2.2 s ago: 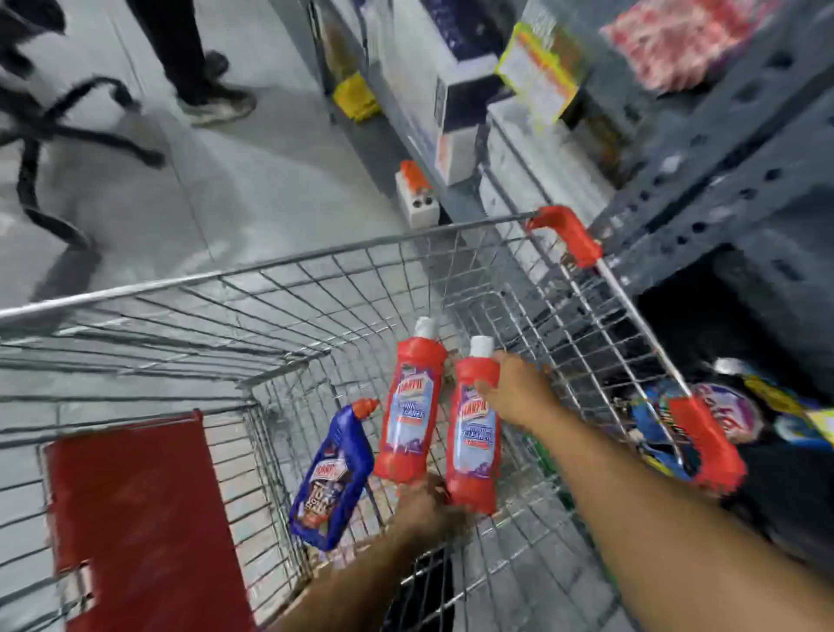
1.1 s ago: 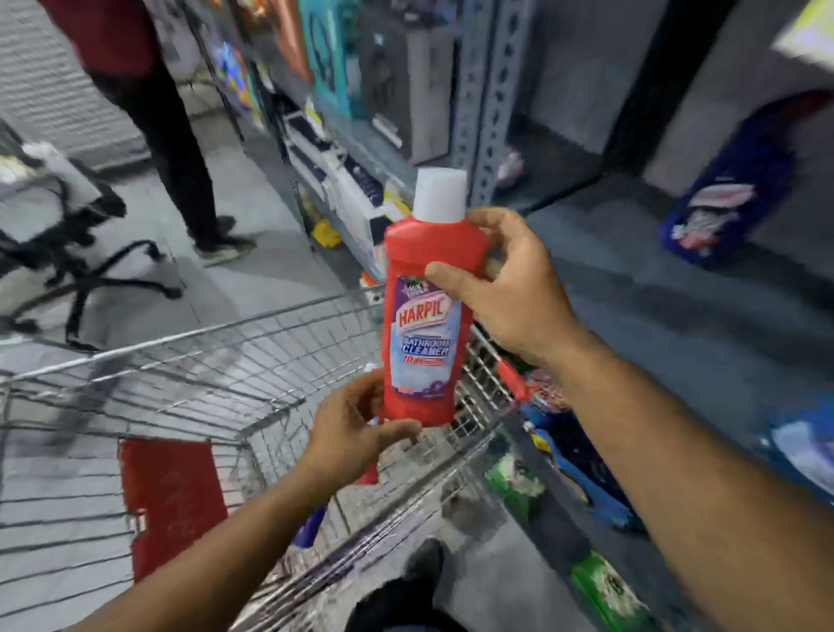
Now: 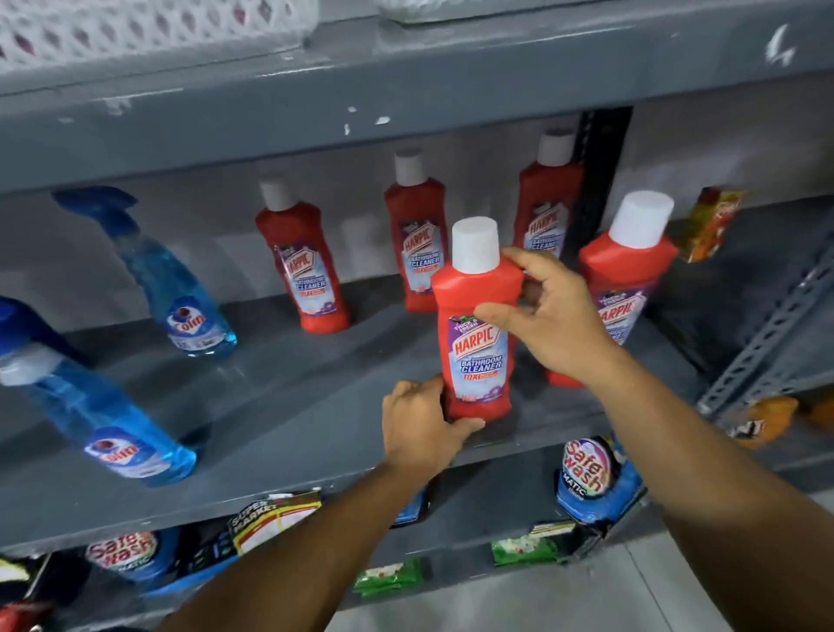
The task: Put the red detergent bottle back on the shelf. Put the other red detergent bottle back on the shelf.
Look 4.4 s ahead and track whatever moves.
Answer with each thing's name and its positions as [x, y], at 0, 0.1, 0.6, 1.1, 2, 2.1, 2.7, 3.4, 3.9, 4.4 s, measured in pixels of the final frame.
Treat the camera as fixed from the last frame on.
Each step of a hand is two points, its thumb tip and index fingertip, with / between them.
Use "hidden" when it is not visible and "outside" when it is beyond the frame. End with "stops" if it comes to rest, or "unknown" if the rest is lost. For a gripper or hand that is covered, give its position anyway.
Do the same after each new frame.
red Harpic bottle with white cap: [476, 326] [477, 325] [519, 320] stops
red Harpic bottle with white cap: outside outside outside outside outside outside outside [69, 494] [359, 346] [362, 382]
left hand: [485, 416]/[455, 382] [490, 412]/[456, 380] [448, 435]/[416, 392] outside outside outside outside outside/[70, 619] [375, 445]/[350, 410] [159, 561]/[134, 525]
right hand: [475, 311]/[490, 245] [481, 311]/[494, 246] [515, 280]/[552, 224] outside outside outside outside outside [308, 345]/[336, 279] [39, 369]/[78, 259]

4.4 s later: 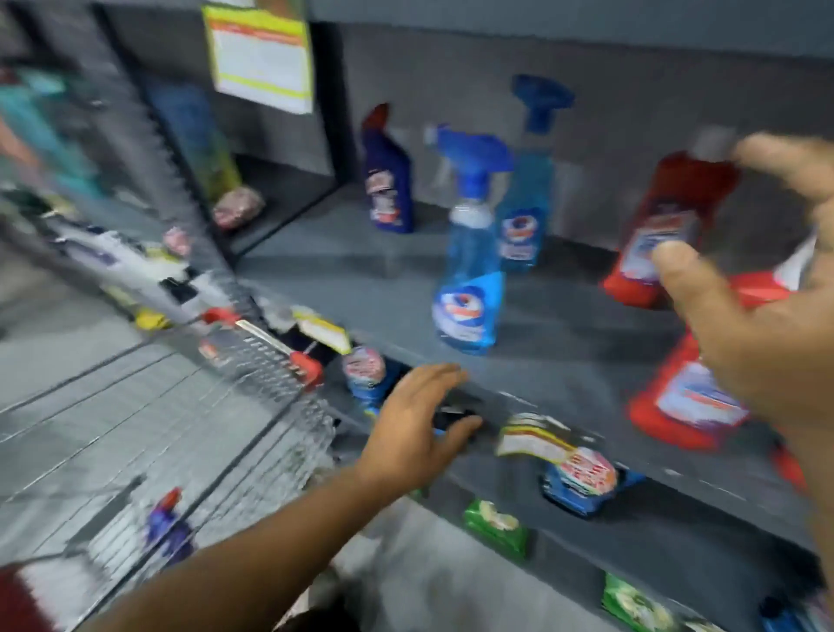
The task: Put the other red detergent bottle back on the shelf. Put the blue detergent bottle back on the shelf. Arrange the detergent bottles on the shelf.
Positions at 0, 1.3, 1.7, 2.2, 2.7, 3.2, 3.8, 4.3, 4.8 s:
dark blue Harpic bottle with orange cap: [168, 528] [146, 555] [116, 450] [131, 304] [325, 272] [380, 262] [344, 250] [331, 244] [321, 255]
left hand: [476, 412]/[461, 373] [148, 602]/[130, 584] [122, 503]/[98, 464] [141, 402]/[94, 317] [303, 329]/[302, 269] [352, 315]/[361, 262] [321, 298]/[325, 266] [306, 292]/[310, 261] [418, 317]/[423, 269]
right hand: [680, 235]/[735, 147] [140, 546]/[161, 537] [103, 435]/[125, 418] [94, 286]/[126, 263] [292, 266]/[315, 231] [334, 253]/[391, 212] [312, 237]/[335, 213] [296, 235]/[324, 202] [456, 349]/[464, 315]

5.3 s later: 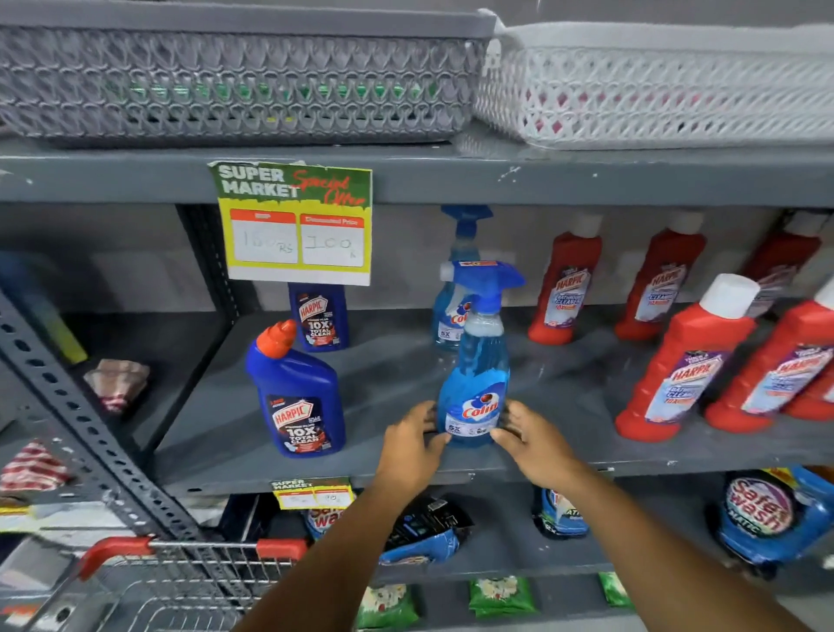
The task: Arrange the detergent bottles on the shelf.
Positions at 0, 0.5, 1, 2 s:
red Harpic bottle with white cap: [779, 365] [779, 365] [779, 365] [726, 361]
red Harpic bottle with white cap: [687, 365] [674, 365] [615, 366] [610, 367]
left hand: [448, 437]/[438, 401] [645, 440]/[616, 391] [597, 435]/[591, 408] [718, 428]/[709, 395]
right hand: [491, 435]/[485, 402] [668, 439]/[668, 399] [631, 429]/[625, 397] [734, 426]/[727, 388]

